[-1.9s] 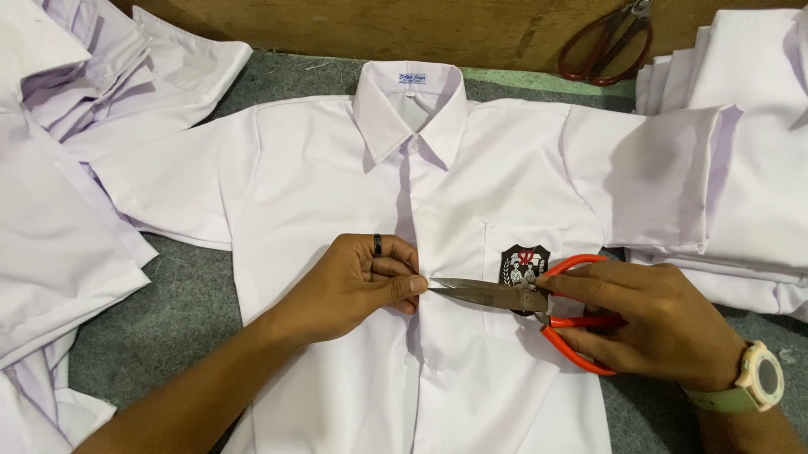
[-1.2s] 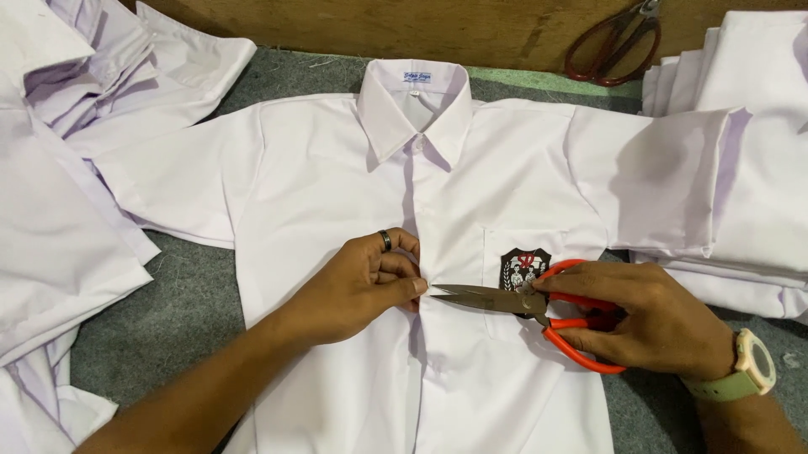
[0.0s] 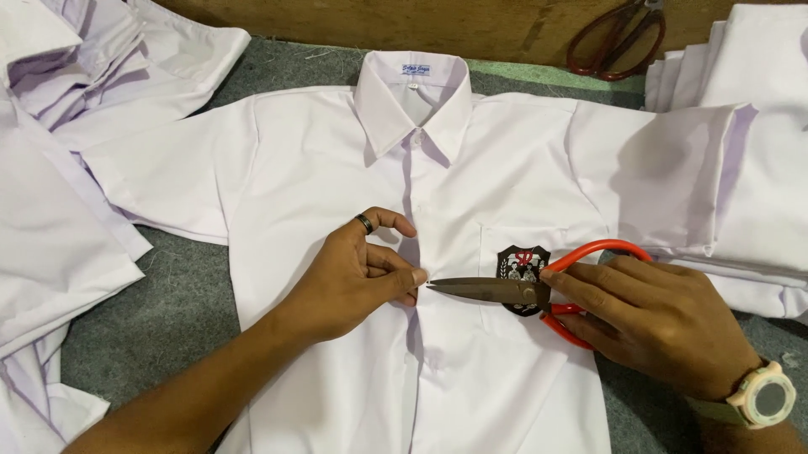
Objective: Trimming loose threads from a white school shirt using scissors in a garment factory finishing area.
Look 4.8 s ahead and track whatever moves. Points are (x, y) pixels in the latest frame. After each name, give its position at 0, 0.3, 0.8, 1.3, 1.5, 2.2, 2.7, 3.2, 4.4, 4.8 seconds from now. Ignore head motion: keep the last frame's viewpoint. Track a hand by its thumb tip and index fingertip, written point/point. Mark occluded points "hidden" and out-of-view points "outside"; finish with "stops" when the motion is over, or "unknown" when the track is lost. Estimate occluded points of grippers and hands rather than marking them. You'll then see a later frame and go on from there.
left hand: (425, 274)/(412, 242) (424, 275)/(413, 241) (422, 274)/(415, 239) (421, 275)/(414, 240) (421, 274)/(416, 241) (418, 269)/(420, 244) (419, 274)/(437, 258) (430, 289)/(440, 276) (416, 253)/(421, 264) (420, 256)/(422, 266)

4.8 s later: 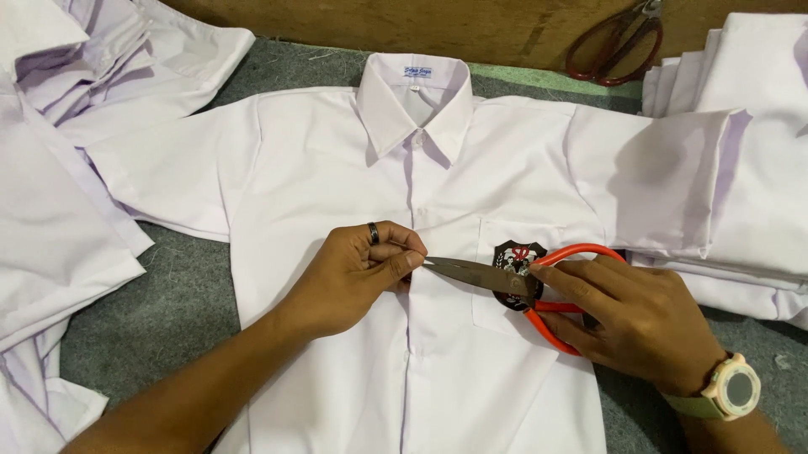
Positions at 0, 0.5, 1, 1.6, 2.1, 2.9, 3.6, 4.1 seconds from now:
left hand: (420, 254)/(422, 264) (421, 258)/(424, 264) (421, 259)/(424, 265) (423, 260)/(426, 266) (424, 261)/(426, 267) (420, 254)/(422, 261) (424, 281)/(431, 251) (426, 270)/(429, 264)
right hand: (545, 304)/(539, 270) (535, 307)/(531, 271) (533, 304)/(527, 268) (526, 306)/(520, 270) (528, 307)/(519, 270) (531, 304)/(524, 269) (535, 314)/(529, 275) (559, 305)/(553, 264)

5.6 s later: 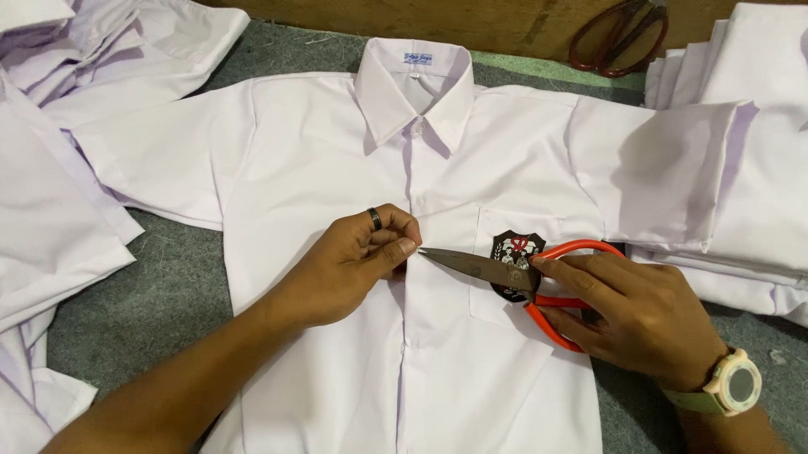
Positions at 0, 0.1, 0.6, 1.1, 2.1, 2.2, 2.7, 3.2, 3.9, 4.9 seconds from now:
orange-red handled scissors: (525, 280) (525, 280) (523, 278) (513, 276) (504, 274) (504, 274) (501, 276) (553, 238) (532, 258) (529, 272)
left hand: (411, 241)/(415, 251) (413, 241)/(417, 251) (416, 244)/(420, 253) (415, 247)/(420, 255) (416, 248)/(418, 258) (416, 249)/(420, 258) (414, 247)/(418, 257) (196, 97)/(207, 69) (422, 269)/(435, 238) (419, 277)/(430, 247)
right hand: (547, 303)/(542, 261) (549, 302)/(546, 263) (540, 300)/(535, 260) (524, 298)/(524, 261) (517, 295)/(513, 256) (516, 294)/(513, 257) (514, 296)/(512, 259) (567, 259)/(574, 222) (555, 279)/(552, 241) (550, 293)/(548, 253)

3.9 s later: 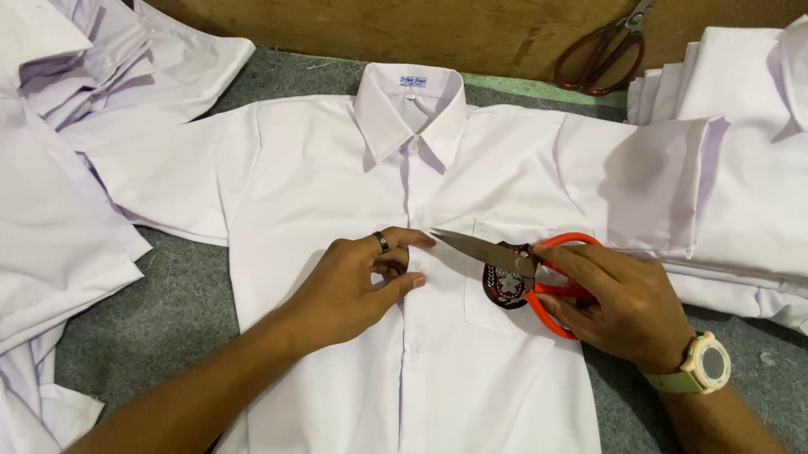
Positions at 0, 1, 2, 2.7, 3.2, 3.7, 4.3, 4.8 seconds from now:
left hand: (420, 279)/(432, 249) (417, 287)/(427, 258) (440, 337)/(449, 271) unknown

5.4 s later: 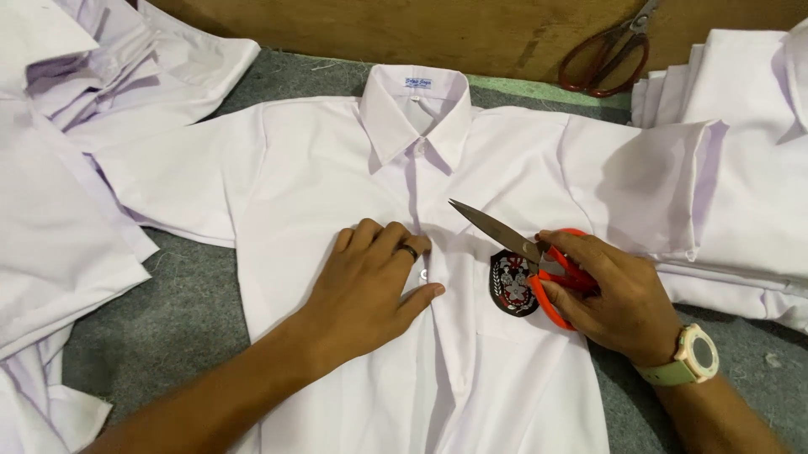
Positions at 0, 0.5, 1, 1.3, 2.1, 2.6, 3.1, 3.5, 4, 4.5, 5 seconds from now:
orange-red handled scissors: (535, 253) (524, 269) (526, 288) stops
left hand: (438, 287)/(419, 259) (425, 271)/(417, 245) (421, 283)/(412, 240) (421, 284)/(414, 238) (421, 284)/(417, 239) (422, 286)/(420, 240) (420, 280)/(417, 254) (421, 278)/(419, 243) stops
right hand: (546, 282)/(548, 236) (541, 290)/(541, 253) (540, 306)/(538, 265) (546, 304)/(544, 264) (552, 298)/(554, 262) (550, 303)/(553, 265) (550, 302)/(549, 265) stops

